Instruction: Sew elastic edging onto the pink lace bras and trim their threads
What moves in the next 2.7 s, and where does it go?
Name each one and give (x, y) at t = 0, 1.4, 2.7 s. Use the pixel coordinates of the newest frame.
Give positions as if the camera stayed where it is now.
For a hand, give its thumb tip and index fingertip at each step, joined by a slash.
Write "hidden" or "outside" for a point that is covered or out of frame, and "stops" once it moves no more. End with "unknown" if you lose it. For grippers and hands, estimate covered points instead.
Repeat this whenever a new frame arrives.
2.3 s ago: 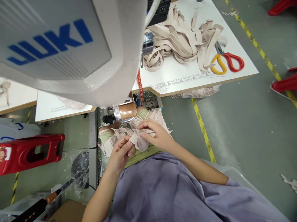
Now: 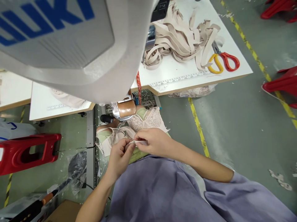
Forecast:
pink lace bra: (130, 138) (134, 145) (137, 147)
left hand: (134, 144)/(134, 148) (139, 152)/(132, 158) (136, 154)/(133, 157)
right hand: (138, 142)/(138, 144) (140, 154)/(142, 154) (138, 155)/(142, 154)

